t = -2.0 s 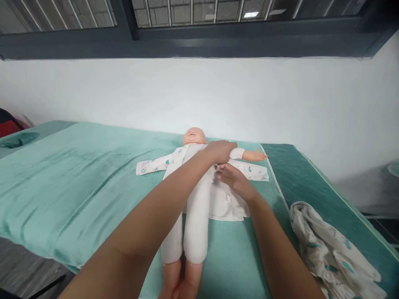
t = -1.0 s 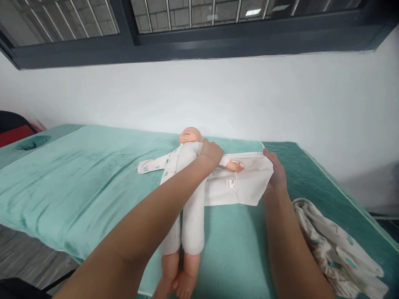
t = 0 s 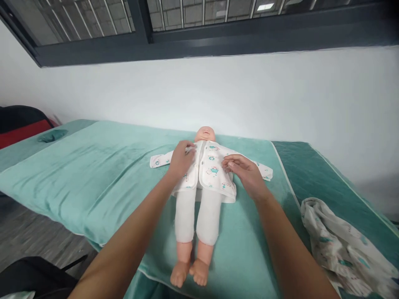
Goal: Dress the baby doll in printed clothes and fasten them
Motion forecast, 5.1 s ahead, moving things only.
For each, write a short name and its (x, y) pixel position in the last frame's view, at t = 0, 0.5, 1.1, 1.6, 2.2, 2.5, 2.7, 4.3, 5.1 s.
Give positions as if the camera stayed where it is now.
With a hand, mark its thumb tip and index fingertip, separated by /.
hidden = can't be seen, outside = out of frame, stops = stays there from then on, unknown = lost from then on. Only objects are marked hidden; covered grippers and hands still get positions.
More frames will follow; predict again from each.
printed baby shirt: (207, 169) (200, 168) (203, 169) (202, 171) (205, 170) (204, 170) (205, 171) (206, 262) (206, 262)
printed baby pants: (343, 248) (343, 248) (343, 248) (343, 248) (343, 248) (343, 248) (343, 248) (268, 213) (146, 214)
left hand: (192, 152)/(194, 149) (176, 198)/(176, 183) (170, 198)/(176, 188) (158, 185)/(160, 176) (154, 162)/(156, 157) (150, 163)/(154, 157) (149, 166)/(154, 157) (143, 244)/(151, 230) (112, 247)/(132, 213)
right hand: (228, 163)/(225, 160) (224, 196)/(225, 189) (232, 207)/(232, 197) (245, 198)/(242, 190) (255, 172)/(258, 168) (245, 174)/(248, 171) (243, 175)/(246, 172) (272, 245)/(270, 235) (130, 258)/(136, 243)

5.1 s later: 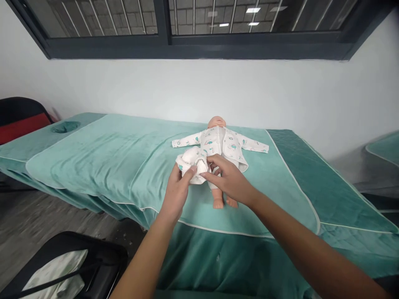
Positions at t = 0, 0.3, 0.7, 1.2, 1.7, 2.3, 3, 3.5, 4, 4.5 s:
printed baby pants: (195, 164) (196, 162) (204, 150) (208, 157) (215, 172) (220, 171) (224, 164) (222, 167) (219, 164) (224, 163)
left hand: (196, 166)/(194, 157) (192, 154)/(193, 151) (207, 145)/(205, 146) (187, 120)/(188, 131) (234, 149)/(231, 146) (239, 143)/(231, 149) (258, 124)/(246, 133) (242, 134)/(236, 140) (233, 118)/(232, 127) (238, 135)/(238, 133)
right hand: (203, 174)/(203, 170) (205, 169)/(207, 162) (214, 151)/(222, 152) (245, 123)/(243, 114) (236, 122)/(226, 127) (237, 137)/(234, 137) (261, 98)/(254, 112) (237, 132)/(230, 140) (234, 147)/(224, 150) (243, 135)/(225, 137)

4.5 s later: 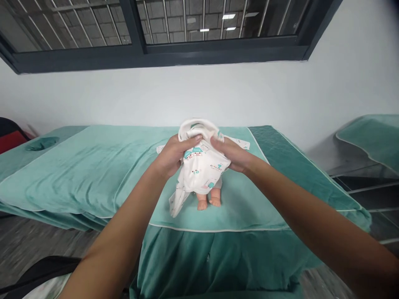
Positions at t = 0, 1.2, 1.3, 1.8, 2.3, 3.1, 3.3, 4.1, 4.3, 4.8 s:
baby doll: (213, 193) (213, 193) (213, 193) (213, 193) (213, 193) (209, 151) (210, 149) (205, 145) stops
printed baby pants: (199, 166) (202, 188) (205, 199) (211, 212) (210, 199) (220, 180) (220, 175) (211, 171) stops
left hand: (204, 139)/(207, 137) (217, 170)/(216, 170) (219, 180)/(218, 180) (220, 196)/(221, 198) (226, 182)/(224, 180) (231, 172)/(229, 163) (225, 164)/(224, 158) (212, 152)/(211, 150) stops
right hand: (207, 139)/(196, 142) (214, 177)/(208, 178) (215, 185)/(211, 190) (222, 197)/(216, 199) (224, 180)/(224, 183) (238, 161)/(226, 162) (237, 159)/(224, 160) (210, 159)/(208, 156) (211, 158)/(210, 158) (210, 154)/(209, 153)

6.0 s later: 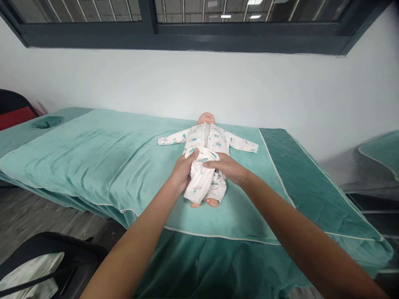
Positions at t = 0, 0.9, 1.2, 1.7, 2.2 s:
baby doll: (206, 145) (205, 151) (205, 154) stops
printed baby pants: (204, 177) (208, 189) (208, 193) (202, 201) (201, 199)
left hand: (201, 150)/(204, 153) (203, 178)/(204, 184) (202, 192)/(202, 187) (191, 212)/(189, 210) (188, 200)/(190, 200)
right hand: (203, 165)/(199, 161) (202, 175)/(203, 175) (203, 181)/(204, 179) (198, 191)/(202, 184) (197, 188)/(201, 184)

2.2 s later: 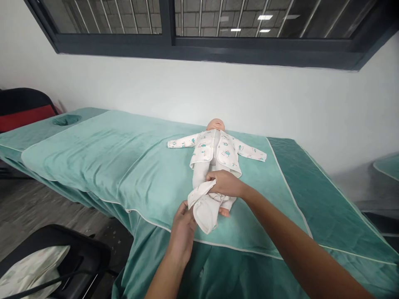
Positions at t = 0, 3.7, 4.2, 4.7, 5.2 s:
printed baby shirt: (216, 150) (216, 150) (216, 150) (216, 150) (211, 143)
printed baby pants: (209, 203) (209, 183) stops
left hand: (198, 203)/(199, 202) (197, 160)/(197, 158) (196, 162)/(196, 155) (199, 158)/(200, 152) (193, 147)/(195, 149)

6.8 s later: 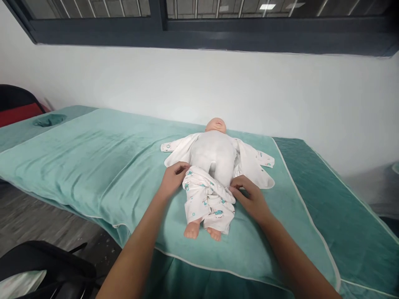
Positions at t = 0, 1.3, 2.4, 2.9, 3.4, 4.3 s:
printed baby pants: (209, 199) (211, 190) (216, 181) (216, 180) (217, 179) (215, 177)
left hand: (189, 169)/(190, 169) (189, 160)/(189, 161) (202, 148)/(205, 150) (204, 148)/(208, 151) (202, 144)/(208, 149) (200, 139)/(210, 149)
right hand: (231, 189)/(232, 190) (239, 161)/(243, 165) (231, 152)/(234, 153) (227, 152)/(227, 153) (223, 152)/(224, 148) (223, 149)/(216, 150)

